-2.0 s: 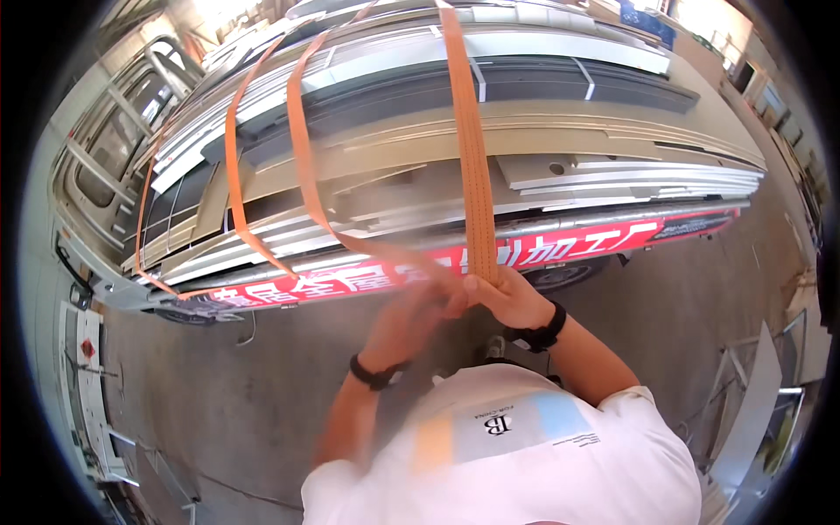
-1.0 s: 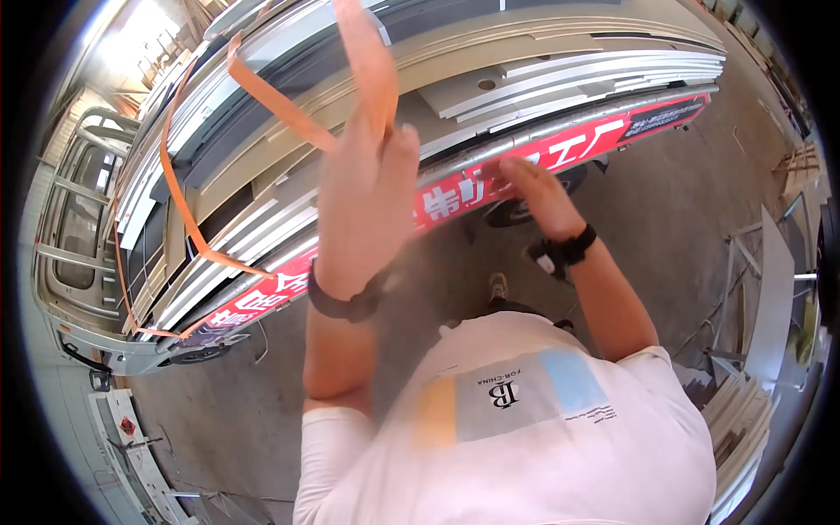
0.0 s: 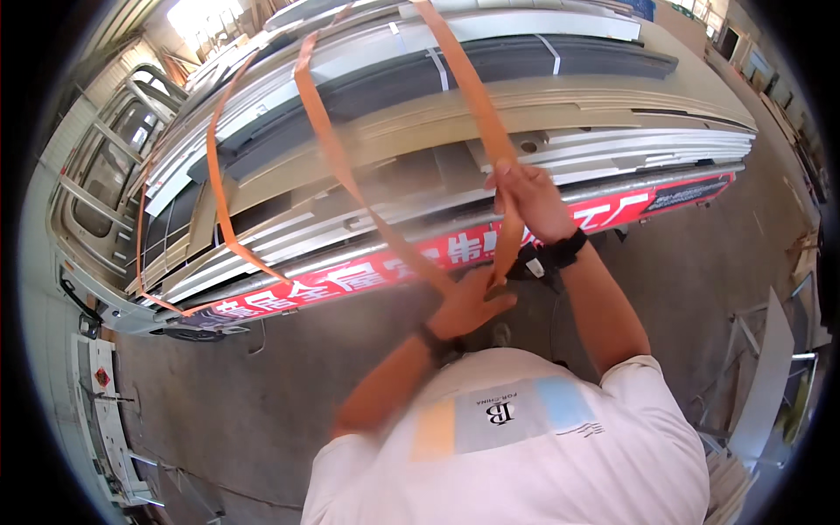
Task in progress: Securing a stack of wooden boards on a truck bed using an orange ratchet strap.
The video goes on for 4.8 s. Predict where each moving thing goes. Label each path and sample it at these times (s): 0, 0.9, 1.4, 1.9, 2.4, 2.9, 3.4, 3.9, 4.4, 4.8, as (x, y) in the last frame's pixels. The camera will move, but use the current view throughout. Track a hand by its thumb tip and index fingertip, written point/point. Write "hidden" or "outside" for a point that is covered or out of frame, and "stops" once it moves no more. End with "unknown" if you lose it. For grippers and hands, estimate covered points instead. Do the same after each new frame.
orange tie-down strap: (496, 142) (498, 173) (481, 177) (471, 150) (481, 143) (485, 151) (474, 155) (471, 166) (466, 185) (468, 193)
left hand: (505, 289)/(498, 269) (497, 243)/(492, 248) (474, 238)/(468, 240) (491, 242)/(490, 245) (485, 238)/(484, 233) (483, 245)/(487, 247) (478, 239)/(475, 241) (483, 248)/(477, 227) (479, 227)/(483, 228) (483, 229)/(485, 230)
right hand: (504, 158)/(489, 181) (490, 198)/(499, 207) (488, 210)/(486, 214) (492, 183)/(481, 190) (483, 178)/(489, 174) (493, 184)/(485, 194) (483, 184)/(480, 191) (467, 238)/(481, 224) (503, 224)/(498, 219) (485, 232)/(476, 222)

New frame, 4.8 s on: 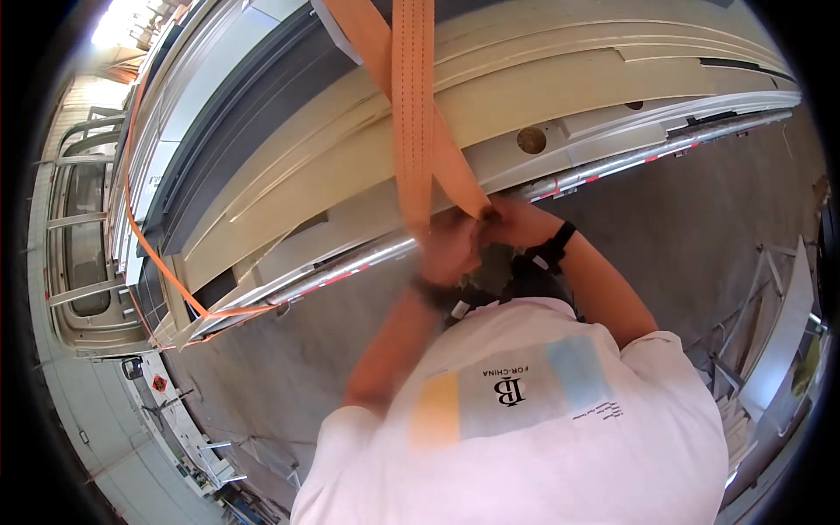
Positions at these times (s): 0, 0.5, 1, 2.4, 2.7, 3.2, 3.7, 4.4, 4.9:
orange tie-down strap: (453, 171) (457, 173) (452, 171) (458, 159) (468, 153) (566, 149) (781, 168) (673, 92) (708, 87)
left hand: (477, 219)/(482, 214) (487, 238)/(483, 218) (434, 278)/(429, 247) (469, 243)/(475, 220) (443, 287)/(433, 285) (524, 319)/(538, 304) (624, 253)/(622, 243) (631, 150)/(632, 151) (674, 152)/(671, 146)
right hand: (479, 230)/(467, 212) (480, 217)/(483, 205) (518, 198)/(502, 197) (487, 202)/(476, 198) (517, 207)/(502, 225) (566, 332)/(549, 322) (786, 247)/(779, 250) (679, 144)/(685, 147) (737, 157)/(735, 160)

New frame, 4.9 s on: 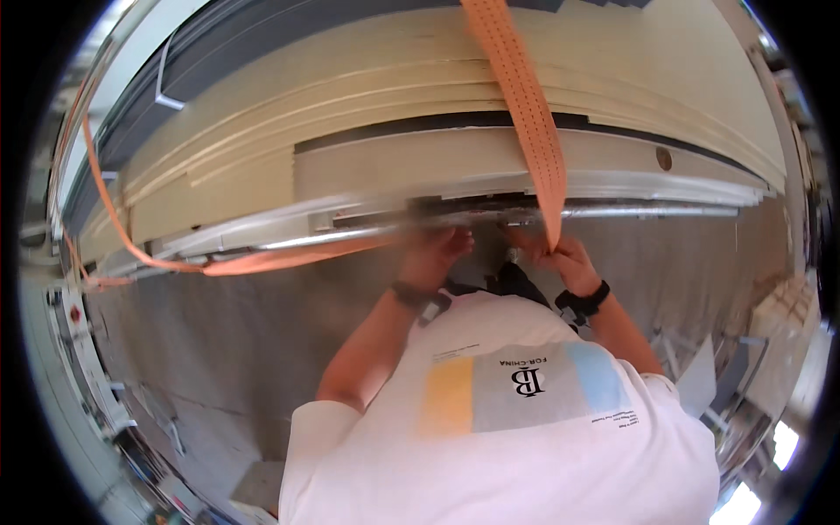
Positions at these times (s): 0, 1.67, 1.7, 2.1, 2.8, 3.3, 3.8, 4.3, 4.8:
orange tie-down strap: (541, 151) (606, 147) (606, 148) (617, 158) (636, 100) (534, 34) (501, 14) (505, 26) (530, 3)
left hand: (449, 226)/(454, 218) (480, 226)/(480, 223) (480, 226)/(480, 223) (489, 222)/(493, 223) (498, 214)/(513, 217) (450, 224)/(469, 232) (385, 272)/(395, 267) (403, 314)/(400, 316) (405, 331)/(402, 330)
right hand: (539, 254)/(536, 257) (501, 215)/(508, 211) (501, 214)/(510, 210) (498, 217)/(516, 219) (583, 281)/(583, 271) unknown

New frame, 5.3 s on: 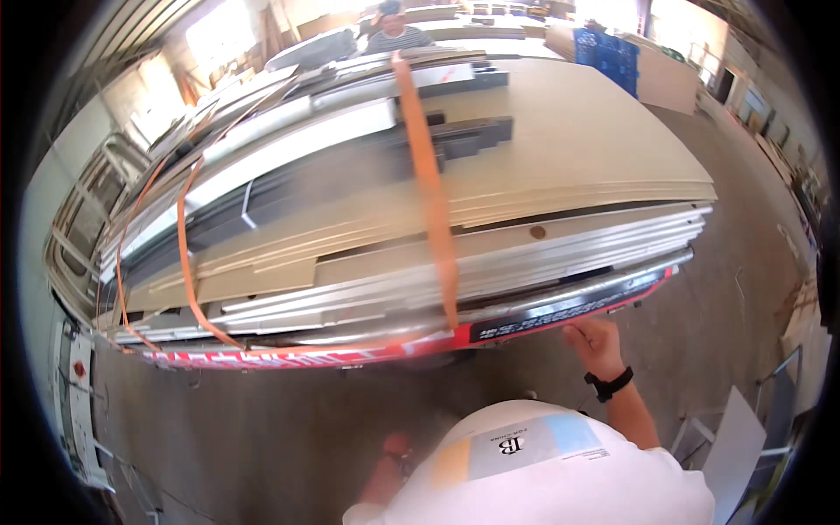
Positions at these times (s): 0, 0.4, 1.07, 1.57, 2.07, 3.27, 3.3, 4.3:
left hand: (410, 443)/(405, 440) (440, 418)/(435, 413) (521, 404)/(513, 405) (546, 366)/(542, 363) (567, 376)/(562, 377) (642, 311)/(637, 315) (644, 308)/(639, 312) (607, 211)/(602, 218)
right hand: (568, 327)/(565, 326) (643, 370)/(645, 371) (696, 356)/(698, 357) (695, 311)/(696, 312) (695, 275)/(697, 281) (712, 215)/(707, 221) (712, 212)/(706, 217) (603, 101)/(600, 106)

